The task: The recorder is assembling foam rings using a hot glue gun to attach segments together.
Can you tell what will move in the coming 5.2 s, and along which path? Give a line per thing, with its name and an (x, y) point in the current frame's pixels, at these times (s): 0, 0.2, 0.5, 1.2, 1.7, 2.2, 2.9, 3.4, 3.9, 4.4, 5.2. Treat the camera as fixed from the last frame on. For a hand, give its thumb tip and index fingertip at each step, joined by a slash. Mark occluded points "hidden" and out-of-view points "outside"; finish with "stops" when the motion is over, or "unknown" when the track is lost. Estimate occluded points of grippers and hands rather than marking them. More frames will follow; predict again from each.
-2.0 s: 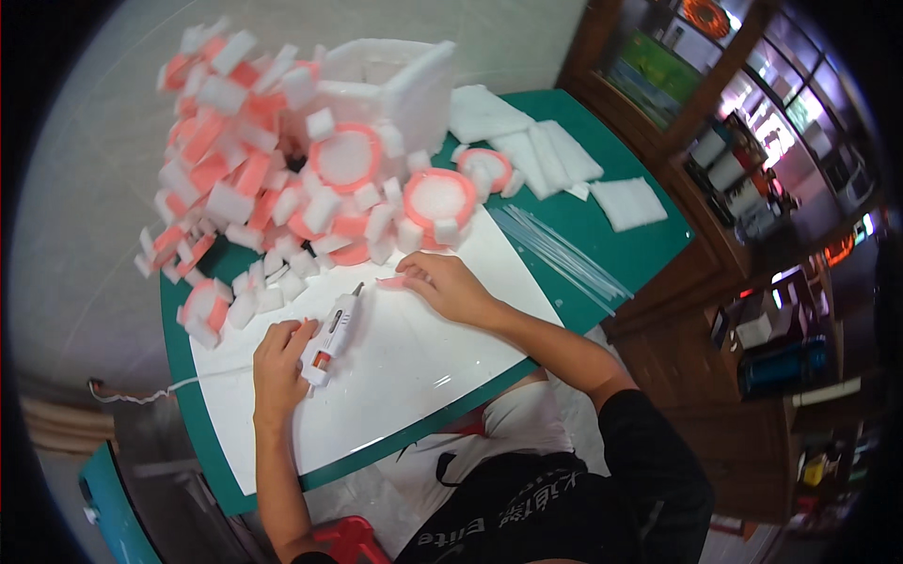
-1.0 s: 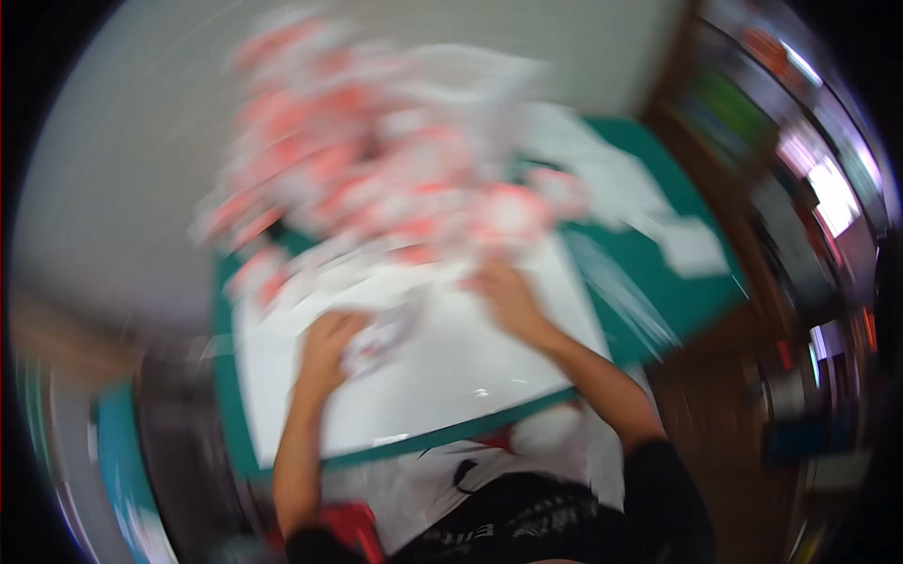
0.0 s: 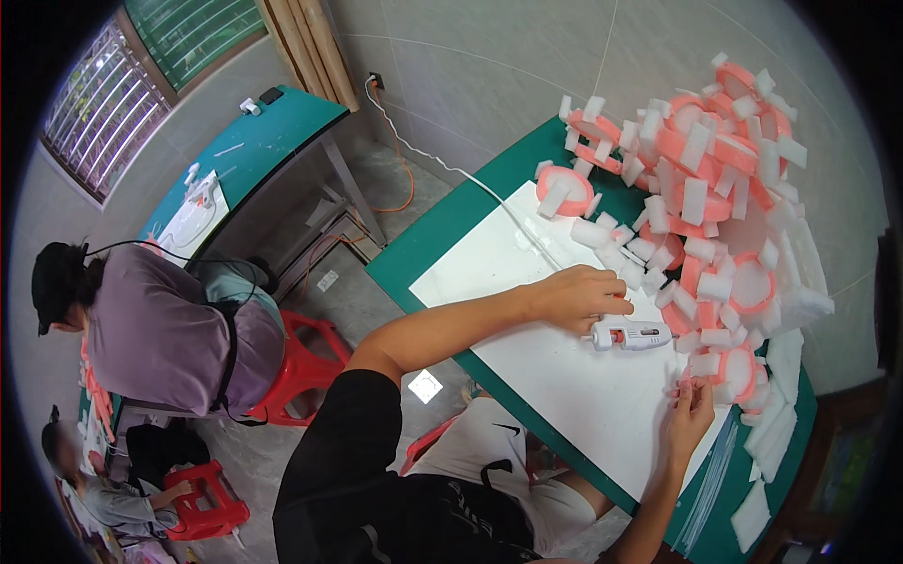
white hot glue gun: (628, 334) (626, 331) (593, 313) (544, 298) (540, 311) stops
small pink foam scrap: (677, 391) (676, 390) (675, 386) (677, 345) (682, 385) hidden hidden hidden hidden hidden hidden
left hand: (593, 314)/(622, 313) (593, 312)/(621, 309) (558, 293)/(586, 287) (512, 274)/(537, 251) (344, 320)/(346, 311) (376, 447)/(378, 444) (384, 377)/(385, 379) (499, 361)/(495, 337) (495, 363)/(493, 343) (504, 388)/(509, 359) (280, 216)/(278, 200)
right hand: (687, 379)/(685, 383) (684, 379)/(683, 379) (678, 374)/(679, 374) (673, 345)/(681, 341) (683, 388)/(691, 379) (597, 262)/(608, 264) (598, 482)/(609, 465) (575, 500)/(610, 498) (602, 474)/(616, 469) (611, 469)/(620, 463) (615, 484)/(622, 479)

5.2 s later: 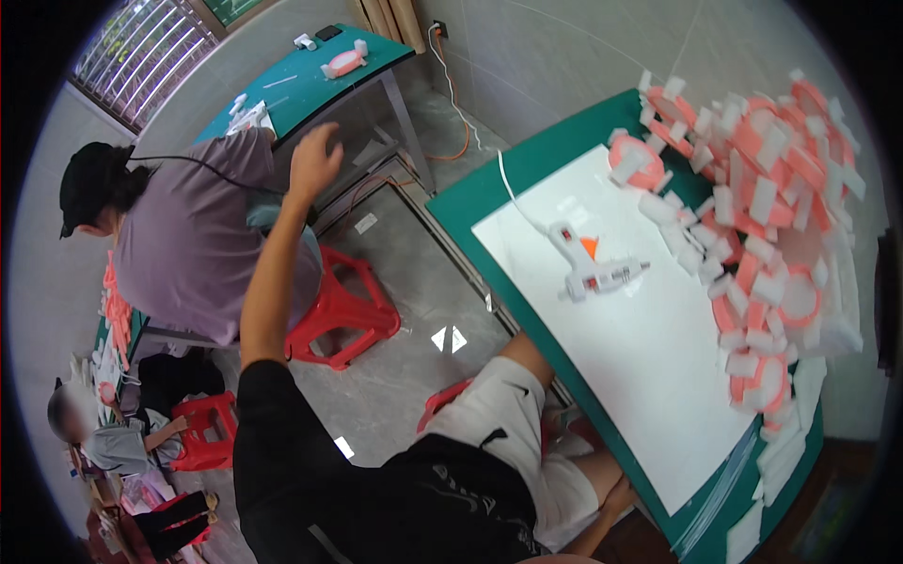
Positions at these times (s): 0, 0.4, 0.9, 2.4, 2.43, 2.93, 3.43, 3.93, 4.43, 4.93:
white hot glue gun: (598, 276) (598, 276) (598, 276) (598, 276) (598, 276) (606, 271) (607, 390) (617, 394) (614, 352) (588, 249)
pink foam ring with white blocks: (344, 62) (353, 58) (353, 43) (676, 393) stops
left hand: (336, 146)/(335, 130) (348, 71)/(347, 65) (349, 57)/(346, 59) (547, 247)/(591, 238) (546, 244)/(590, 238) (549, 246)/(590, 247) (572, 349)/(592, 343) (573, 357)/(592, 352) (551, 310)/(568, 300) (497, 216)/(536, 207)
right hand: (628, 470)/(634, 467) (633, 471)/(640, 474) (622, 473)/(631, 474) (654, 421)/(694, 404) (653, 419)/(693, 401) (656, 411)/(706, 398) (655, 413)/(705, 398) stops

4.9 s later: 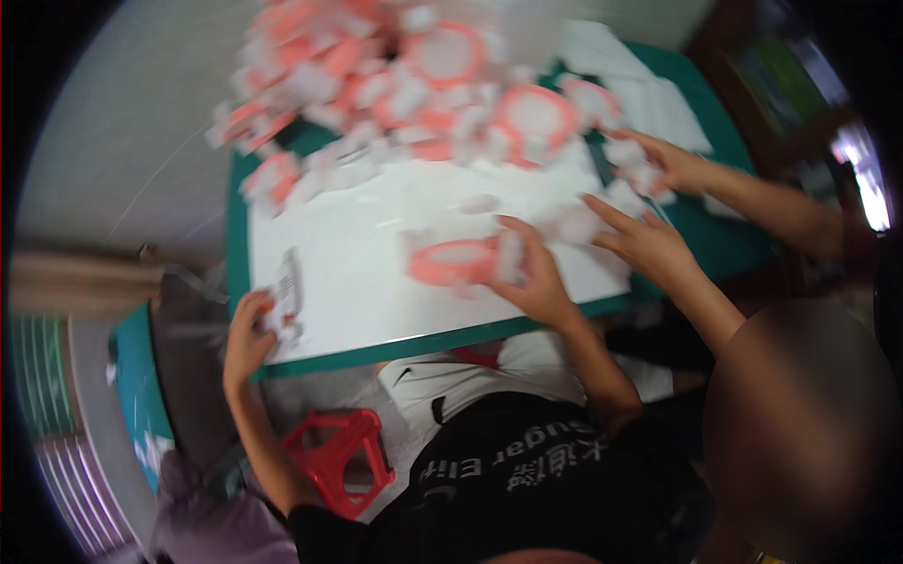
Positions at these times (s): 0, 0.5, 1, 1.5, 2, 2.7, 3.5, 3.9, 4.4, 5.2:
white hot glue gun: (286, 299) (283, 302) (283, 302) (283, 302) (283, 302) (299, 325) (315, 346) (323, 356) (308, 336) (258, 341)
pink foam ring with white blocks: (456, 261) (459, 263) (458, 266) (458, 255) (415, 271) (434, 292) (425, 292) (417, 294) (410, 299) (398, 295)
small white foam block: hidden hidden (416, 264) (423, 288) (420, 318) (435, 323) (432, 325) hidden hidden hidden
left hand: (265, 334)/(267, 301) (311, 196)/(310, 164) (427, 285)/(403, 275) (368, 319)/(337, 295) (382, 270)/(396, 231) (299, 307)/(299, 273) (289, 365)/(292, 332) (305, 349)/(302, 325) (311, 369)/(291, 323) (277, 346)/(268, 319)
right hand: (487, 284)/(498, 219) (487, 279)/(497, 217) (483, 282)/(493, 220) (490, 276)/(492, 232) (462, 303)/(424, 339) (473, 306)/(466, 274) (464, 304)/(457, 273) (441, 314)/(439, 282) (428, 316)/(425, 288) (413, 320)/(418, 295)

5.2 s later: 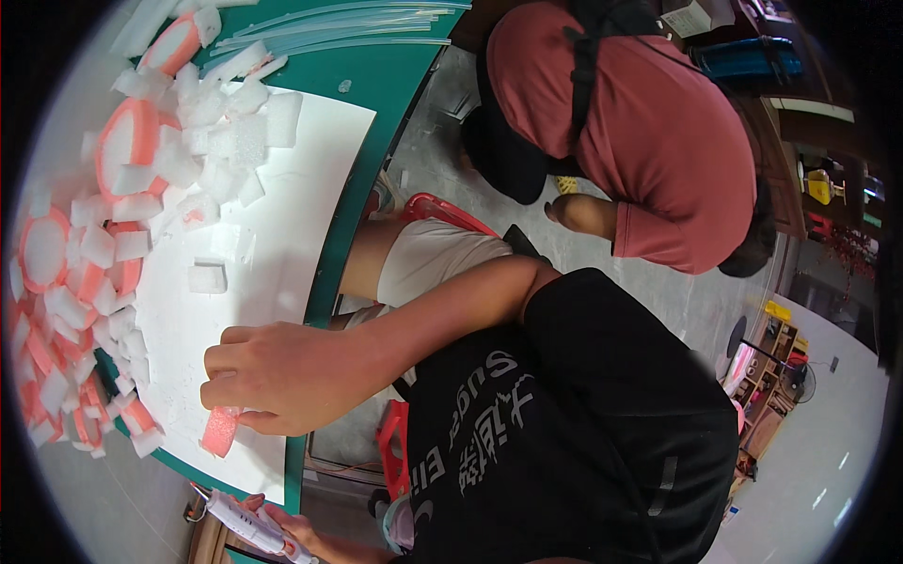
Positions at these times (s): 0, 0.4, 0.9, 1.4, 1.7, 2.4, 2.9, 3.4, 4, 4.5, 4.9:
white hot glue gun: (251, 525) (235, 503) (250, 504) (233, 513) (235, 523) (253, 524) (289, 501) (285, 483) (288, 485) (241, 487) (229, 459)
pink foam ring with white blocks: (222, 429) (222, 423) (226, 424) (222, 421) (220, 418) (225, 407) (232, 405) (239, 403) (238, 408) (236, 396) (234, 395)
left hand: (262, 508)/(239, 501) (264, 507)/(237, 499) (261, 500)/(234, 491) (257, 511)/(243, 502) (254, 517)/(237, 511) (262, 524)/(230, 508) (302, 489)/(269, 488) (304, 480)/(270, 480) (302, 488)/(274, 485) (264, 488)/(239, 484) (252, 478)/(224, 467)
right hand: (255, 419)/(229, 406) (250, 412)/(225, 402) (253, 410)/(225, 400) (243, 413)/(220, 402) (237, 408)/(215, 397) (246, 427)/(222, 405) (252, 390)/(221, 370) (264, 388)/(232, 371) (264, 391)/(230, 375) (261, 376)/(229, 360) (256, 372)/(227, 356)

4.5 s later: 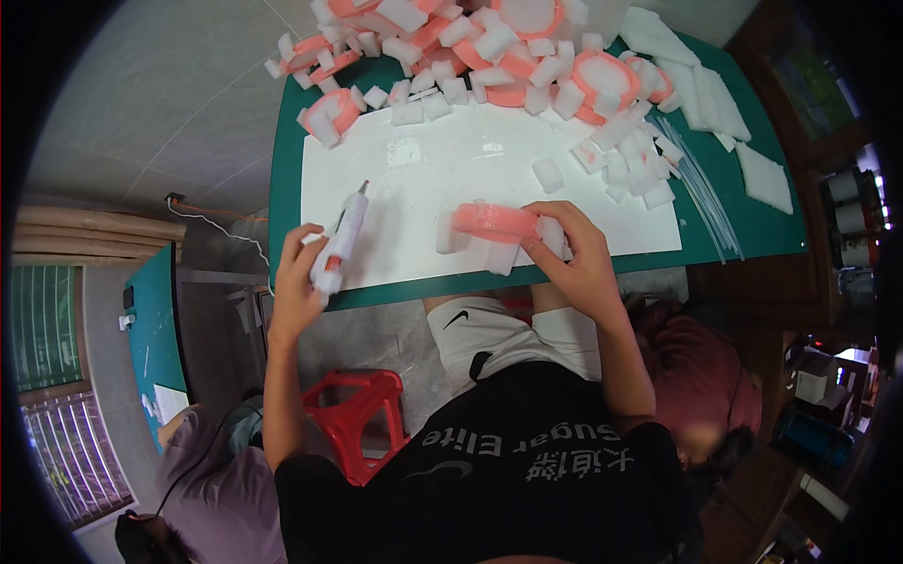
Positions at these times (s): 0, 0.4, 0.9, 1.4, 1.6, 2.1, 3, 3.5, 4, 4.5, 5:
white hot glue gun: (340, 243) (344, 225) stops
pink foam ring with white blocks: (495, 223) (494, 222) (497, 224) (499, 225) (505, 225) (520, 229) (490, 223) (481, 219) (487, 220) (504, 223) (494, 224)
small white foam block: (406, 113) (406, 113) (414, 114) (475, 209) (496, 212) (519, 213) (479, 218) (451, 207) (460, 214) (488, 221) (479, 227)
left hand: (334, 269)/(328, 241) (321, 255)/(324, 221) (409, 131)/(418, 108) (462, 231)/(455, 204) (491, 238)/(485, 217) (511, 234)/(509, 214) (446, 223)/(442, 203) (426, 207)/(416, 187) (431, 215)/(427, 194) (471, 221)/(461, 195) (467, 226)/(457, 200)
right hand: (532, 243)/(532, 212) (533, 238)/(533, 210) (536, 237)/(535, 209) (532, 239)/(529, 210) (532, 240)/(529, 211) (536, 247)/(538, 213) (492, 242)/(504, 225) (476, 234)/(489, 226) (489, 249)/(500, 221) (603, 452)/(611, 450) (625, 470)/(624, 465)

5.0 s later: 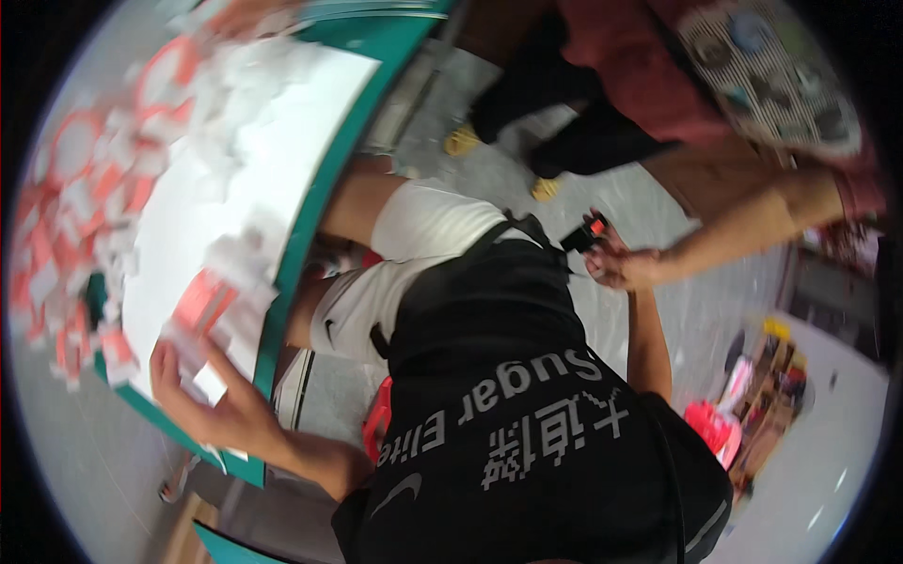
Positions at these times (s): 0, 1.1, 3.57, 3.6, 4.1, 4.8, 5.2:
pink foam ring with white blocks: (206, 303) (240, 241) (111, 329) stops
left hand: (195, 336)/(166, 341) (197, 300)/(179, 284) (529, 193)/(523, 191) (531, 200)/(525, 198) (529, 205)/(532, 200) (536, 203)/(543, 195) (539, 200)/(544, 197)
right hand: (604, 244)/(599, 241) (633, 91)/(627, 93) (561, 210)/(554, 213) (563, 209)/(554, 213) (560, 192)/(546, 194) stops

